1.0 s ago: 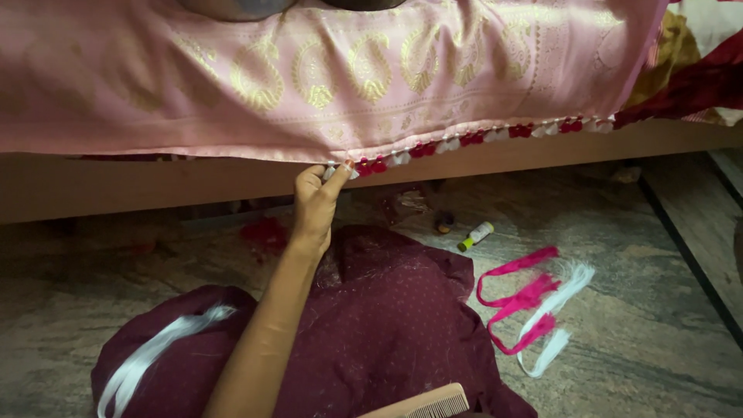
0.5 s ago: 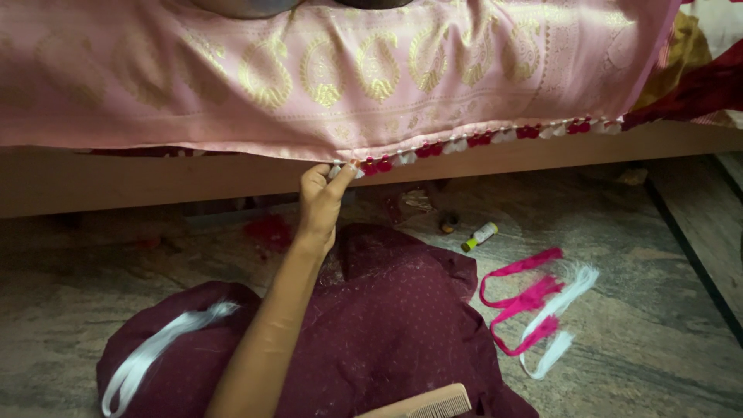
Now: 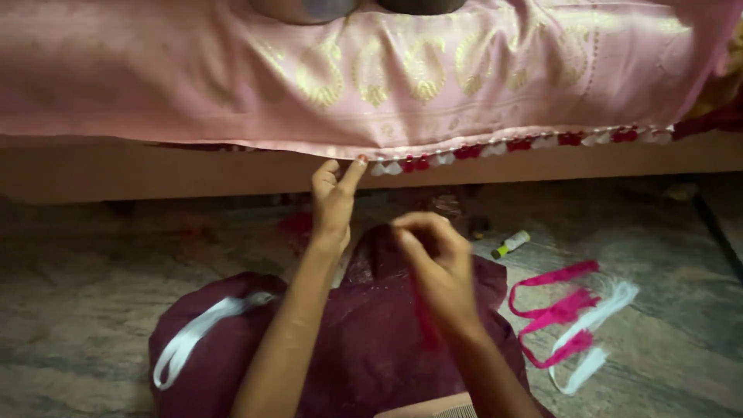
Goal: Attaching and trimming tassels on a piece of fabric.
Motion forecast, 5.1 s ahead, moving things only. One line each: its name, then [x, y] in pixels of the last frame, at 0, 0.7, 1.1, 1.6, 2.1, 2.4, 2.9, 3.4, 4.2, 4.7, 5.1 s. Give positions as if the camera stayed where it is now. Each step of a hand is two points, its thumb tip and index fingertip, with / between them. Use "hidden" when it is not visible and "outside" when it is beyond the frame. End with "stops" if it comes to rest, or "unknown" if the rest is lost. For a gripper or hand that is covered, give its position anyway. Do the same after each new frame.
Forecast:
dark pink tassel thread bundle: [426, 313] [379, 228] [379, 217] [377, 216] [363, 208] [369, 207] [387, 205] [377, 215] [385, 169] [376, 200] [372, 200]
left hand: [360, 159]/[362, 164] [364, 168]/[368, 171] [364, 170]/[368, 175] [363, 171]/[366, 174] [352, 165]/[361, 165] [360, 153]/[370, 168] [377, 174]/[373, 165] [382, 166]/[390, 165] [378, 165]/[391, 158] [369, 170]/[380, 172] [364, 173]/[386, 166]
right hand: [402, 235]/[400, 230] [375, 183]/[372, 175] [378, 183]/[376, 174] [376, 184]/[375, 175] [367, 181]/[367, 162] [373, 179]/[365, 168] [392, 175]/[389, 166] [395, 142]/[386, 139] [395, 132]/[388, 131] [395, 132]/[387, 131] [395, 118]/[387, 117]

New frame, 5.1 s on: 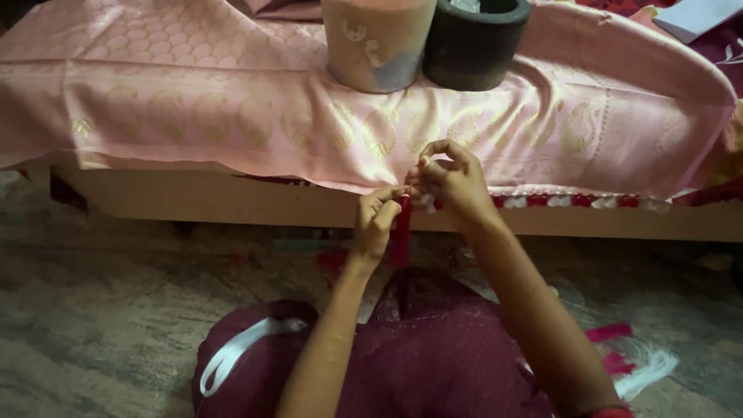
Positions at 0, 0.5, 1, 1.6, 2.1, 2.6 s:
dark pink tassel thread bundle: [402, 228] [403, 220] [408, 184] [410, 157] [424, 190] [405, 256]
left hand: [397, 204]/[416, 199] [399, 203]/[414, 199] [392, 203]/[409, 199] [395, 206]/[410, 199] [391, 213]/[386, 202] [396, 216]/[391, 220]
right hand: [427, 159]/[421, 158] [420, 158]/[414, 157] [437, 110]/[432, 104] [443, 62]/[441, 65] [476, 132]/[475, 135] [428, 311]/[408, 306]

